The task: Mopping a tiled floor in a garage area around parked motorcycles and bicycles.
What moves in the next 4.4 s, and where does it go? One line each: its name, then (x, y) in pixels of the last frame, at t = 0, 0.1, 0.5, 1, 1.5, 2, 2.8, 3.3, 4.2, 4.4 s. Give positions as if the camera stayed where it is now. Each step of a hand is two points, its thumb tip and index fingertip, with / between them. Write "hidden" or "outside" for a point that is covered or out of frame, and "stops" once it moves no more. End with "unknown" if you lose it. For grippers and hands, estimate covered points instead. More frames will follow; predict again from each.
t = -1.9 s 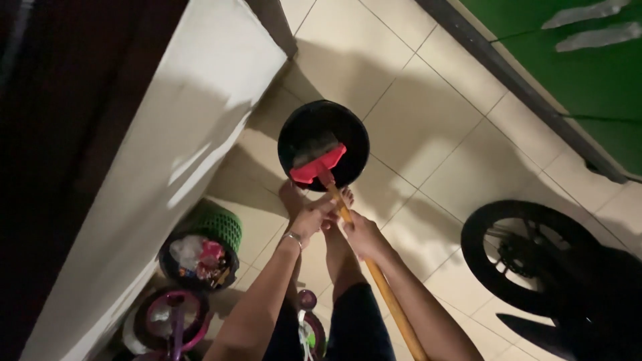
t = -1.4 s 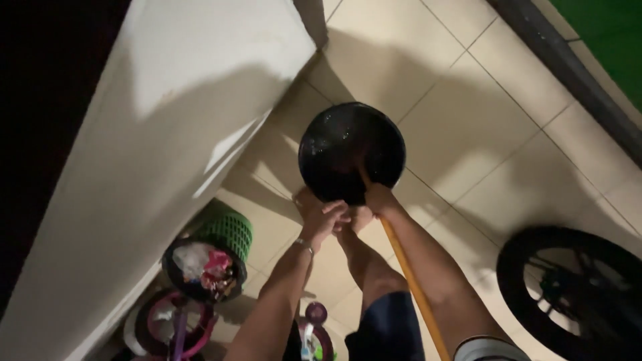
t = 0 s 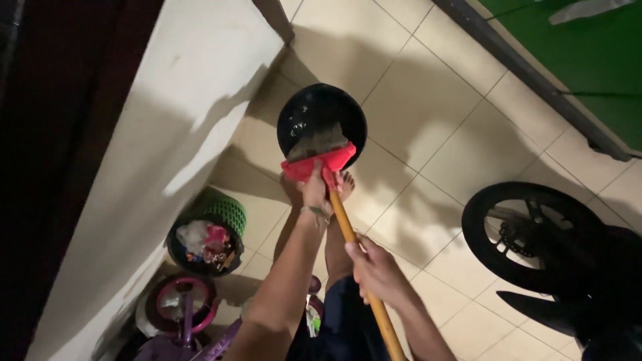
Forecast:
string mop with red clamp and wooden handle: (328, 176) (330, 179) (343, 214) (344, 248) (365, 269) (359, 250) (367, 267) (353, 257) (365, 266) (356, 264)
left hand: (323, 159)/(329, 171) (329, 166)/(323, 176) (336, 190)/(360, 205) (305, 182)/(321, 191) (338, 150)/(341, 152) (348, 144)/(340, 148) (338, 143)/(335, 141) (344, 156)/(341, 157) (349, 155)/(335, 134) (341, 157)/(342, 155)
right hand: (353, 239)/(349, 231) (368, 213)/(352, 230) (353, 159)/(329, 179) (333, 183)/(332, 178) (348, 204)/(357, 168) (327, 180)/(344, 153) (337, 188)/(336, 171) (316, 188)/(336, 182) (331, 194)/(346, 175) (322, 194)/(341, 181)

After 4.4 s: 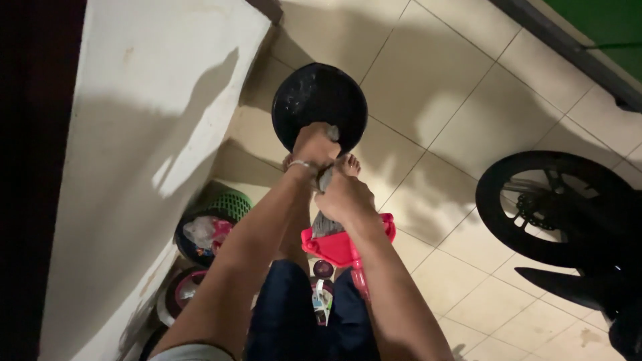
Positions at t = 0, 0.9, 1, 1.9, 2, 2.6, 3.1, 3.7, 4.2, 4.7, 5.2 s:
string mop with red clamp and wooden handle: (356, 263) (416, 265) (428, 281) outside outside outside outside outside outside outside outside
left hand: (334, 149)/(336, 147) (441, 235)/(413, 209) (437, 248)/(427, 241) outside outside outside outside outside outside outside outside
right hand: (312, 194)/(334, 177) (449, 168)/(455, 165) (494, 197)/(477, 193) outside outside outside outside outside outside outside outside

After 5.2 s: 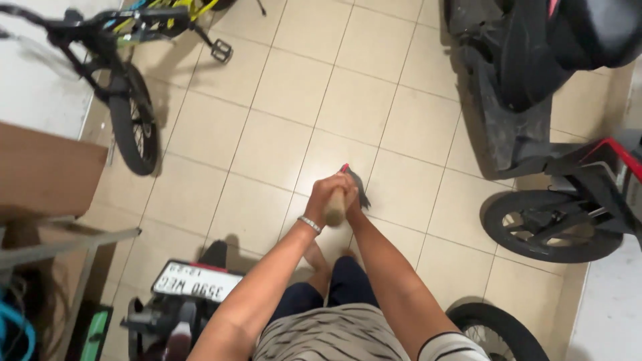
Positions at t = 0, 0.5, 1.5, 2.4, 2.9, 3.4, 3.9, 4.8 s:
string mop with red clamp and wooden handle: (338, 196) (386, 57) outside outside outside outside outside outside
left hand: (357, 190)/(348, 195) (400, 85)/(396, 83) outside outside outside outside outside outside
right hand: (332, 185)/(329, 178) (367, 80)/(374, 86) outside (429, 23)/(433, 24) (471, 28)/(472, 32) outside outside outside

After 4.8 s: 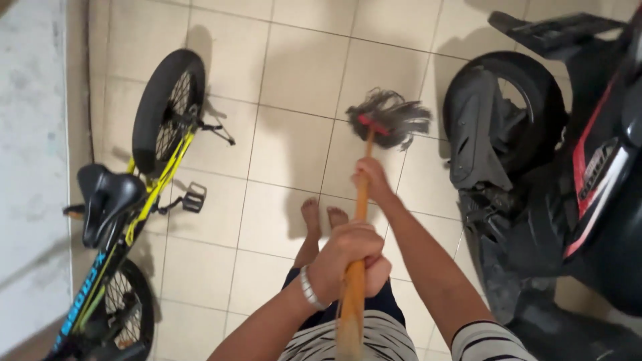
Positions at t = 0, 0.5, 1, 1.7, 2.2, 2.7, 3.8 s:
string mop with red clamp and wooden handle: (368, 150) (221, 177) (168, 222) (171, 63) (187, 10) (183, 112) (160, 266)
left hand: (372, 265)/(357, 270) (233, 295)/(214, 320) (168, 302)/(145, 328) (165, 87)/(141, 96) (188, 60)/(162, 56) (135, 105)/(98, 127) (125, 286)/(121, 295)
right hand: (351, 175)/(359, 178) (253, 189)/(253, 188) (232, 217)/(230, 221) (232, 103)/(234, 102) (243, 68)/(243, 66) (243, 141)/(244, 142) (179, 232)/(173, 221)

